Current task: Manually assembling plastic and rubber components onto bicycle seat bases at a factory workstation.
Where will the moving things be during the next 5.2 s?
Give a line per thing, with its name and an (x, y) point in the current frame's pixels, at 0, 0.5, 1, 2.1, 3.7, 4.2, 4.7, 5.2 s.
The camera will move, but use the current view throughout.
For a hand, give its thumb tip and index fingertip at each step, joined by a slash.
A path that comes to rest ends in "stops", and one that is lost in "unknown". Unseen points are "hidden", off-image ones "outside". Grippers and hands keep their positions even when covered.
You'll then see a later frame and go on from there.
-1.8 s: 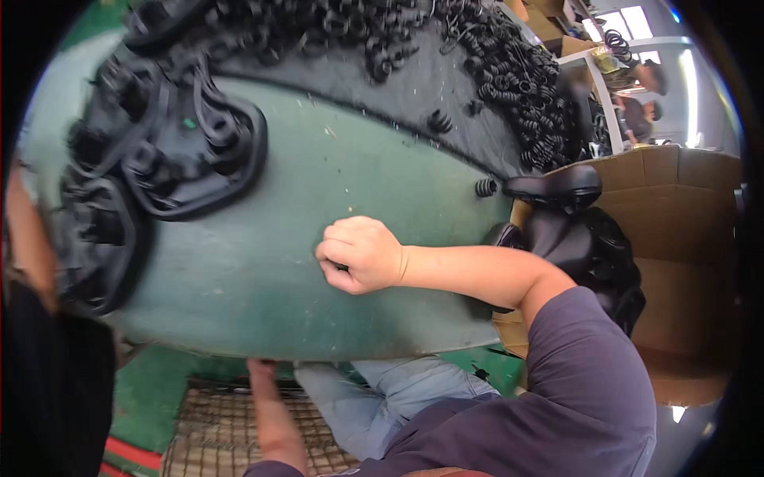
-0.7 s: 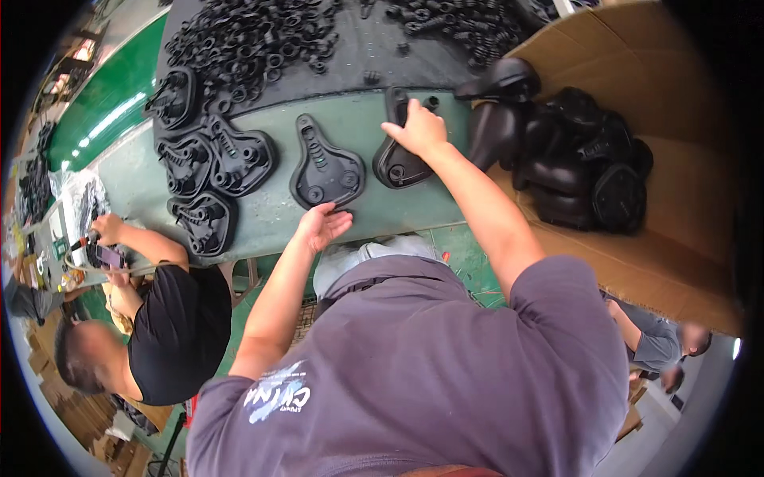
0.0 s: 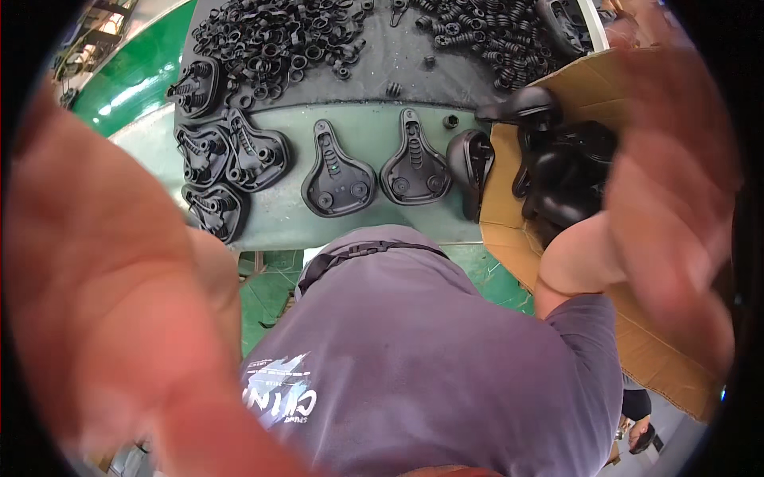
black bicycle seat base: (523, 109) (523, 109) (523, 109) (469, 63) (500, 152) stops
black bicycle seat with springs: (257, 155) (257, 155) (257, 155) (257, 155) (171, 163) (160, 156) stops
black rubber spring: (450, 122) (450, 122) (450, 122) (450, 122) (450, 122) (427, 131) (400, 143) (367, 158)
black rubber spring: hidden hidden hidden hidden (437, 142) (403, 152) (366, 163) (328, 177)

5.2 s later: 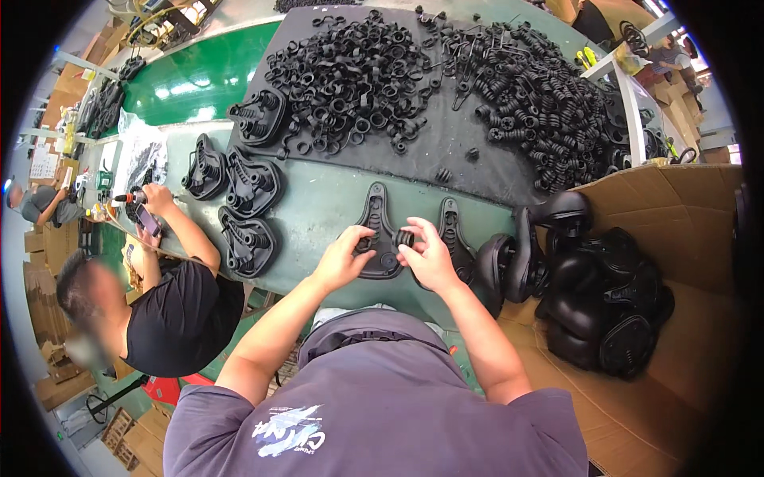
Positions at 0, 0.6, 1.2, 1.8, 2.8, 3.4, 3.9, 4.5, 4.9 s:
black rubber spring: (405, 238) (391, 250) (388, 260) stops
black rubber spring: (363, 244) (357, 251) (351, 258) stops
black double-ring bracket: hidden hidden (404, 138) (398, 144) (390, 155) (389, 152) (387, 154) (380, 154) (376, 161)
left hand: (372, 256)/(371, 234) (360, 273)/(361, 258) (401, 169)/(406, 152) (393, 172)/(397, 158) (393, 175)/(394, 158) (393, 173)/(395, 157) (393, 174)/(395, 157) (385, 177)/(388, 159) (382, 183)/(385, 165)
right hand: (398, 248)/(401, 231) (385, 272)/(389, 260) (473, 65)/(483, 51) (471, 47)/(478, 47) (459, 31)/(475, 30) (463, 50)/(469, 50) (472, 40)/(476, 40) (492, 53)/(487, 51) (533, 44)/(538, 41)

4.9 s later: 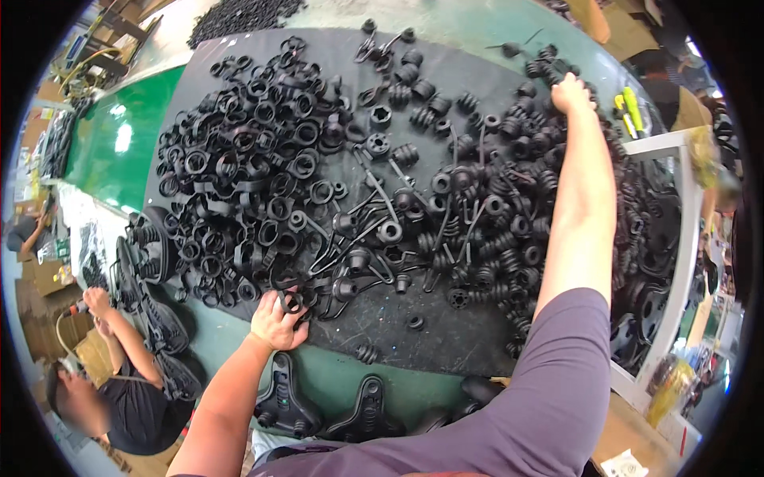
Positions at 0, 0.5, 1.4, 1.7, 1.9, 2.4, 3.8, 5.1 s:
black bicycle seat base: (284, 401) (284, 401) (284, 401) (284, 401) (284, 401) (284, 401) (286, 389) (134, 287)
black bicycle seat base: (365, 416) (365, 416) (365, 416) (365, 416) (365, 416) (365, 416) (365, 416) (355, 437)
black double-ring bracket: (291, 303) (300, 292) (296, 300) (259, 342) (260, 360) (256, 375) hidden hidden
black wire seat rail: (552, 69) (519, 62) (356, 410) (346, 404) (349, 397) (326, 414) (289, 373) hidden
left hand: (304, 324)/(304, 307) (308, 320)/(307, 303) (299, 318)/(291, 300) (257, 358)/(248, 338) (249, 382)/(248, 366) (256, 365)/(272, 356) (287, 392)/(273, 373) (137, 298)/(155, 302)
right hand: (561, 86)/(568, 79) (540, 89)/(540, 91) (358, 431)/(376, 429) (352, 421)/(365, 408) (356, 414)/(367, 392) (321, 415)/(325, 407) (281, 393)/(306, 370) (340, 394)/(354, 376)

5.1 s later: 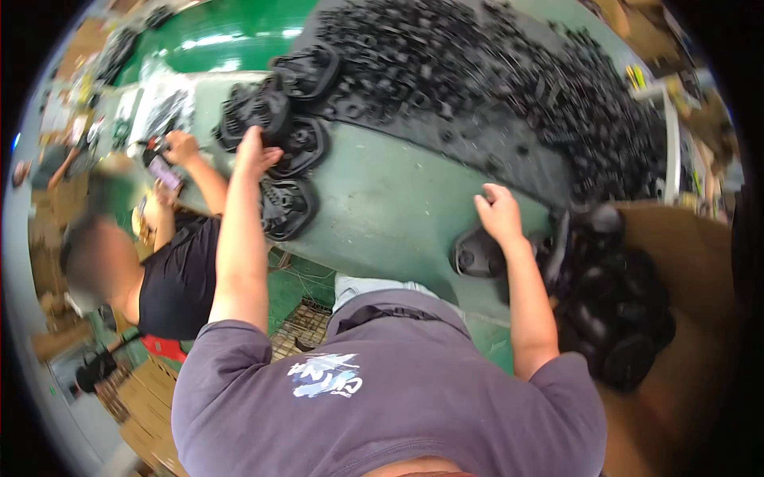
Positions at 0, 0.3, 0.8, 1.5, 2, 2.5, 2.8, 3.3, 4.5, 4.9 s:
black bicycle seat base: (255, 114) (244, 109) (203, 117) stops
black bicycle seat base: (480, 244) (480, 240) (410, 232) (364, 213) (425, 224) (422, 216) stops
black bicycle seat base: (531, 259) (531, 259) (531, 259) (457, 243) (491, 230) stops
black rubber spring: hidden hidden hidden hidden hidden (546, 138) (513, 156) (455, 233) (433, 243) (433, 243)
black rubber spring: hidden hidden hidden hidden hidden hidden hidden (410, 212) (397, 232) (397, 232)
black double-ring bracket: hidden hidden hidden hidden hidden hidden hidden hidden (365, 114) (370, 152)
left hand: (250, 130)/(261, 144) (245, 115)/(260, 135) (362, 183)/(355, 172) (347, 195)/(345, 180) (406, 210)/(406, 191) (406, 211)/(403, 192) (430, 198)/(429, 181) (411, 226)/(407, 216) (368, 126)/(359, 109) (370, 176)/(364, 169)
right hand: (469, 198)/(478, 185) (490, 230)/(500, 220) (473, 209)/(485, 198) (420, 282)/(416, 266) (519, 195)/(522, 181) (532, 134)/(556, 138) (505, 170)/(520, 149) (445, 242)/(454, 218) (448, 176)/(449, 157) (472, 134)/(472, 130)

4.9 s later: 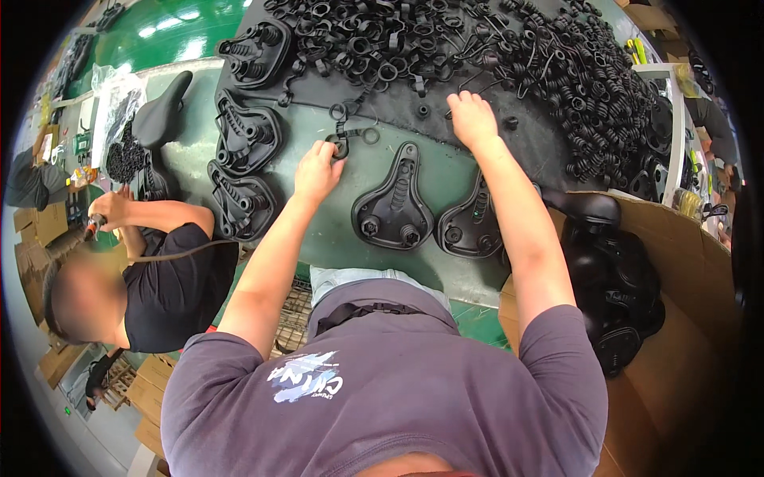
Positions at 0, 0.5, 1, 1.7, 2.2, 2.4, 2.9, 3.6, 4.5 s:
black bicycle seat base: (395, 206) (395, 206) (395, 206) (395, 206) (395, 206) (395, 206) (387, 198) (147, 135) (195, 124)
black bicycle seat base: (470, 223) (470, 223) (470, 223) (470, 223) (470, 223) (470, 223) (470, 223) (445, 211) (391, 208)
black rubber spring: (409, 235) (409, 235) (409, 235) (409, 235) (405, 227) (403, 224) (400, 218) hidden hidden
black rubber spring: (370, 227) (370, 227) (370, 227) (370, 227) (367, 216) (366, 212) (364, 203) hidden hidden
black double-ring bracket: (339, 134) (324, 176) (338, 200) (382, 223) hidden hidden hidden hidden hidden
black wire seat rail: (463, 98) (527, 186) (482, 190) (405, 198) (400, 194) (401, 184) (395, 186) hidden hidden
left hand: (339, 161)/(333, 153) (318, 191)/(321, 196) (322, 185)/(332, 169) (370, 234)/(375, 210) (382, 210)/(368, 181) (392, 192)/(378, 179) (360, 215)/(355, 211) (184, 158)/(181, 156) (386, 194)/(370, 167)
right hand: (456, 109)/(455, 104) (545, 177)/(536, 173) (464, 205)/(492, 192) (406, 175)/(418, 185) (381, 203)/(418, 173) (383, 197)/(415, 171) (390, 192)/(410, 175) (454, 197)/(464, 181) (493, 139)/(505, 132)

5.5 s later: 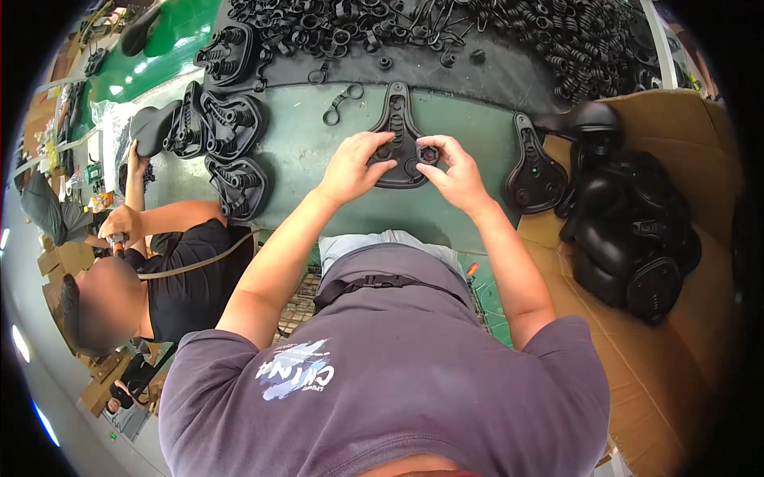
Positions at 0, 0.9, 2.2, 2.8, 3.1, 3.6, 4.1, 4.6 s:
black double-ring bracket: (343, 104) (351, 107) (332, 147) (352, 143) (377, 165) (385, 163) stops
black rubber spring: (429, 154) (414, 170) stops
black rubber spring: (383, 150) (372, 167) stops
black wire seat rail: hidden (432, 36) (496, 130) (487, 140) (481, 138) (474, 105) (574, 88) (523, 95)
black wire seat rail: hidden hidden (483, 142) (451, 136) (451, 136) (457, 139) (490, 96) (456, 117)
left hand: (389, 168)/(390, 140) (343, 129)/(332, 111) (326, 166)/(313, 151) (342, 161)/(331, 139) (374, 179)/(380, 156) (377, 176)/(379, 152) (373, 177)/(373, 154) (373, 177)/(373, 155)
right hand: (416, 170)/(419, 144) (425, 48)/(429, 27) (497, 133)/(506, 134) (492, 140)/(492, 134) (460, 171)/(470, 164) (465, 105)/(470, 91) (586, 85)/(583, 90) (527, 91)/(526, 94)

